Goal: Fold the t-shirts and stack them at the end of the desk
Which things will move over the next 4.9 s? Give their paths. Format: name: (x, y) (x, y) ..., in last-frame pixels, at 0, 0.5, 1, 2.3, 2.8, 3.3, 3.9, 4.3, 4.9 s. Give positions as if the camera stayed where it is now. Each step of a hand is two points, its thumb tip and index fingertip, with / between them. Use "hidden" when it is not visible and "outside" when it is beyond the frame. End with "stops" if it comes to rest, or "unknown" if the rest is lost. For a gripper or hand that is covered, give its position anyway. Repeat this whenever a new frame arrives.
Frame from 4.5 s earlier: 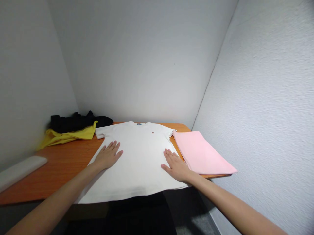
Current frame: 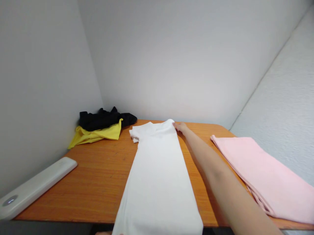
white t-shirt: (157, 166) (171, 166) (176, 167) (183, 170) (179, 169) (168, 156) stops
right hand: (174, 125)/(176, 127) (178, 121)/(179, 116) (229, 203)/(233, 208) outside (230, 184)/(232, 189) (168, 121)/(167, 125) (171, 123)/(169, 124) (167, 126)/(166, 127) (157, 139)/(163, 127)

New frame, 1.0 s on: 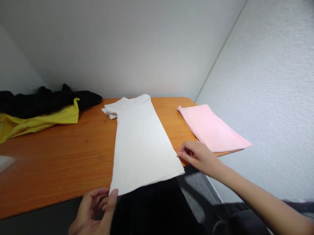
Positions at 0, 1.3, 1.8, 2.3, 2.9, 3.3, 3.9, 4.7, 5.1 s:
white t-shirt: (141, 138) (149, 140) (148, 140) (138, 131) (139, 130) (138, 133) (138, 132) (147, 135) (147, 138)
left hand: (117, 190)/(106, 192) (161, 121)/(157, 115) (167, 124)/(161, 117) (157, 121)/(159, 117) (115, 105)/(113, 103) (109, 104)/(106, 106) (112, 105)/(110, 108) (144, 99)/(144, 102) (130, 122)/(132, 116)
right hand: (180, 154)/(183, 156) (191, 178)/(191, 187) (180, 141)/(181, 144) (136, 97)/(136, 102) (140, 99)/(139, 100) (136, 103)/(136, 104) (126, 117)/(132, 104) (147, 118)/(146, 110) (150, 103)/(152, 106)

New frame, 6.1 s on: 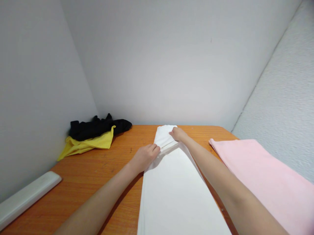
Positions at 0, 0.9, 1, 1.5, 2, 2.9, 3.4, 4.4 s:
white t-shirt: (173, 175) (171, 176) (171, 177) (175, 183) (176, 194) (176, 187) stops
left hand: (156, 154)/(156, 155) (158, 162)/(157, 151) (158, 162)/(157, 151) (158, 162)/(158, 150) (159, 167)/(161, 153) (166, 170)/(164, 167) (166, 166)/(163, 167) (162, 176)/(162, 163)
right hand: (170, 134)/(172, 134) (155, 139)/(159, 131) (155, 139)/(159, 131) (166, 144)/(168, 134) (199, 218)/(189, 181) (187, 154)/(182, 149) (188, 152)/(181, 148) (181, 156)/(176, 147)

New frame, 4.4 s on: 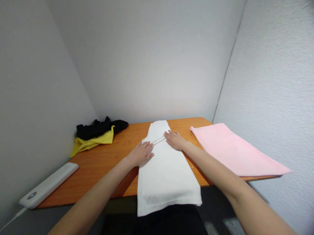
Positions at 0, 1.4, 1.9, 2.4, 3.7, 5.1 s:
white t-shirt: (164, 162) (167, 186) (163, 156) (164, 159) (169, 172) (232, 140)
left hand: (153, 155)/(153, 147) (125, 200)/(134, 190) (148, 132)/(147, 138) (144, 143)/(141, 140) (150, 155)/(145, 152) (229, 110)/(216, 107)
right hand: (167, 141)/(164, 136) (224, 209)/(211, 203) (176, 133)/(177, 138) (177, 140)/(181, 136) (195, 173)/(198, 165) (284, 148)/(296, 146)

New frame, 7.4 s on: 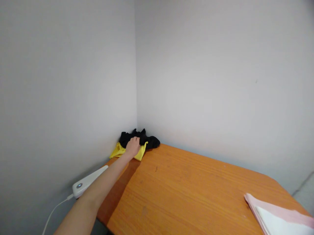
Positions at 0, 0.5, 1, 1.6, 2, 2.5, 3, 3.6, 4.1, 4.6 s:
black t-shirt with heart print: (132, 138) (136, 129) (176, 191) (201, 227) outside (182, 217) (182, 207) (187, 210) (187, 210) (185, 205)
left hand: (141, 146)/(142, 140) (136, 124)/(135, 126) (185, 162)/(185, 166) (184, 204)/(183, 189) (152, 169)/(155, 162) (170, 176)/(168, 169) (170, 175)/(170, 165) (171, 216)/(177, 197) unknown

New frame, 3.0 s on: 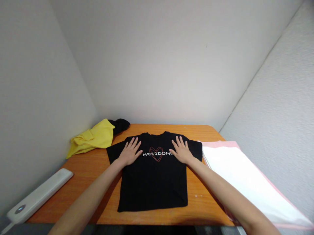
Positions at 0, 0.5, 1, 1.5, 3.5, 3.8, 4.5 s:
black t-shirt with heart print: (155, 170) (156, 173) (156, 173) (156, 168) (157, 177) (169, 177) (152, 181)
left hand: (142, 151)/(141, 142) (144, 183)/(148, 166) unknown
right hand: (170, 150)/(172, 141) (185, 199)/(191, 202) (173, 160)/(175, 162) (163, 139)/(162, 138) (183, 139)/(186, 141) (192, 137)/(198, 139) (142, 138)/(146, 134)

